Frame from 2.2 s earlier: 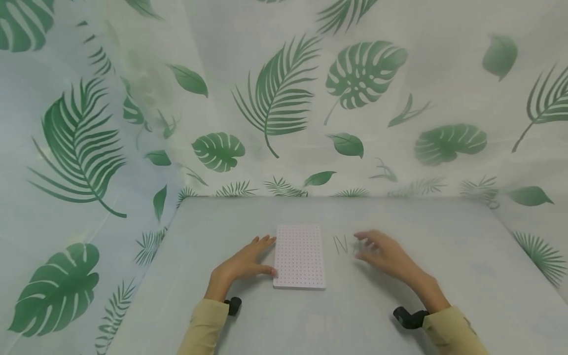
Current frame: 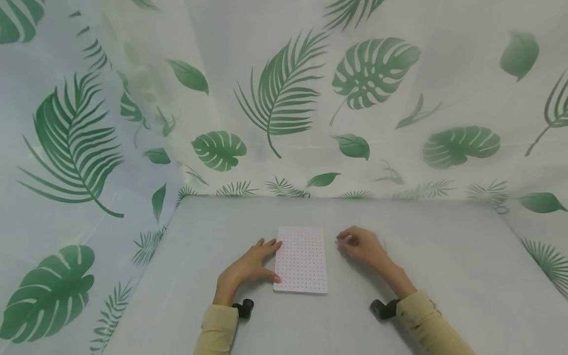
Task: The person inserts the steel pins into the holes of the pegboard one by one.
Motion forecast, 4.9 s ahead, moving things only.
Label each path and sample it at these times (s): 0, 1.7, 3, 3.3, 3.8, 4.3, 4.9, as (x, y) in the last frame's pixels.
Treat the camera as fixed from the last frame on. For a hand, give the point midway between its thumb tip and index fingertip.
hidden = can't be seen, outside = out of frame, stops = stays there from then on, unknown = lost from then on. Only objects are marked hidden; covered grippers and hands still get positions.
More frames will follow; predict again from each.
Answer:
steel pin: (338, 242) (317, 232) (308, 232) stops
right hand: (349, 242) (327, 231) (319, 228) (320, 229) (332, 232) (342, 232) (352, 240)

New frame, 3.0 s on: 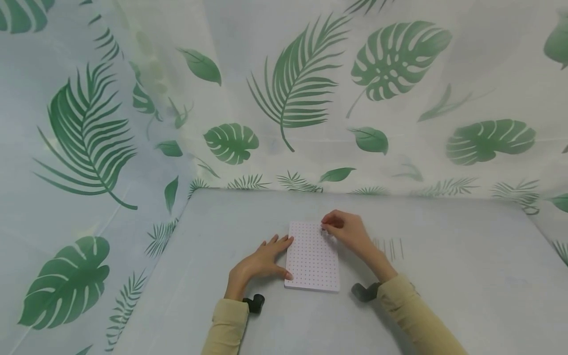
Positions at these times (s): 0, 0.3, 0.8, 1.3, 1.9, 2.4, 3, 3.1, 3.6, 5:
right hand: (332, 225) (333, 226) (346, 229) (356, 230) (366, 238) stops

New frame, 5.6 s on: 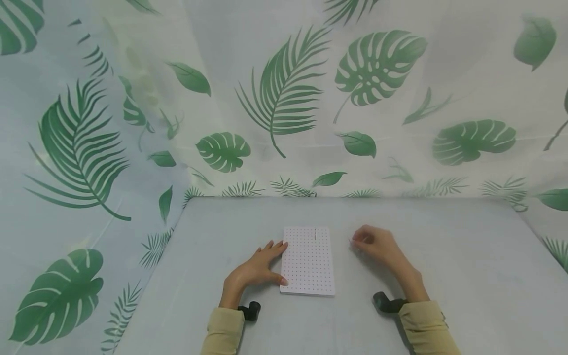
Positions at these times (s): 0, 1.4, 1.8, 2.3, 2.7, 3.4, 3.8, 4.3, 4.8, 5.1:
steel pin: (352, 242) (332, 237) (321, 236) (316, 237) stops
right hand: (363, 241) (345, 236) (334, 233) (329, 232) (328, 231) (327, 236) (347, 236) (367, 242) (363, 246) (362, 245)

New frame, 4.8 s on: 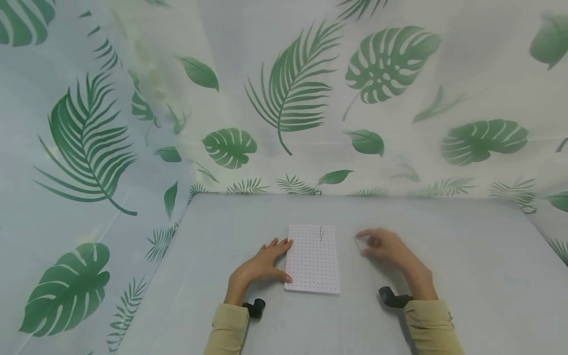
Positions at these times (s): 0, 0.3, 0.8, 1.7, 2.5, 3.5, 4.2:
steel pin: (359, 245) (359, 245) (361, 244) (358, 239) (352, 239) (328, 239) (321, 237)
right hand: (368, 245) (368, 245) (370, 244) (368, 236) (361, 239) (340, 235) (333, 235)

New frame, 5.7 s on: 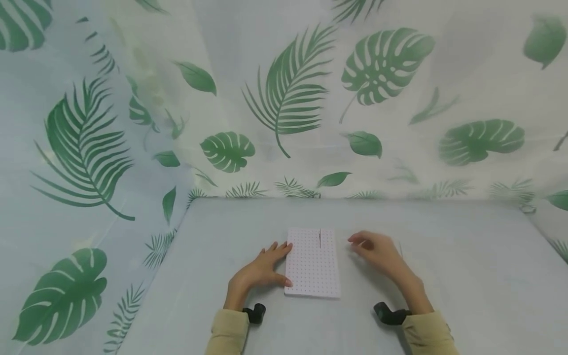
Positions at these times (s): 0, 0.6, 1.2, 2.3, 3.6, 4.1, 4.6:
steel pin: hidden (372, 250) (372, 250) (374, 250) (368, 248) (364, 249) (356, 247)
right hand: (361, 244) (381, 249) (382, 252) (383, 250) (378, 247) (375, 247) (369, 245)

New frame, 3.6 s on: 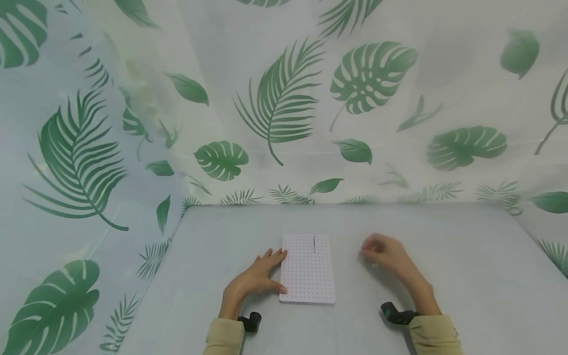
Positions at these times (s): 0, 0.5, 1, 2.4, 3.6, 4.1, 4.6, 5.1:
steel pin: (361, 252) (356, 253) (350, 251) (327, 247) (314, 250) stops
right hand: (371, 252) (368, 251) (362, 249) (336, 243) (323, 249) (328, 250) (348, 252) (364, 252)

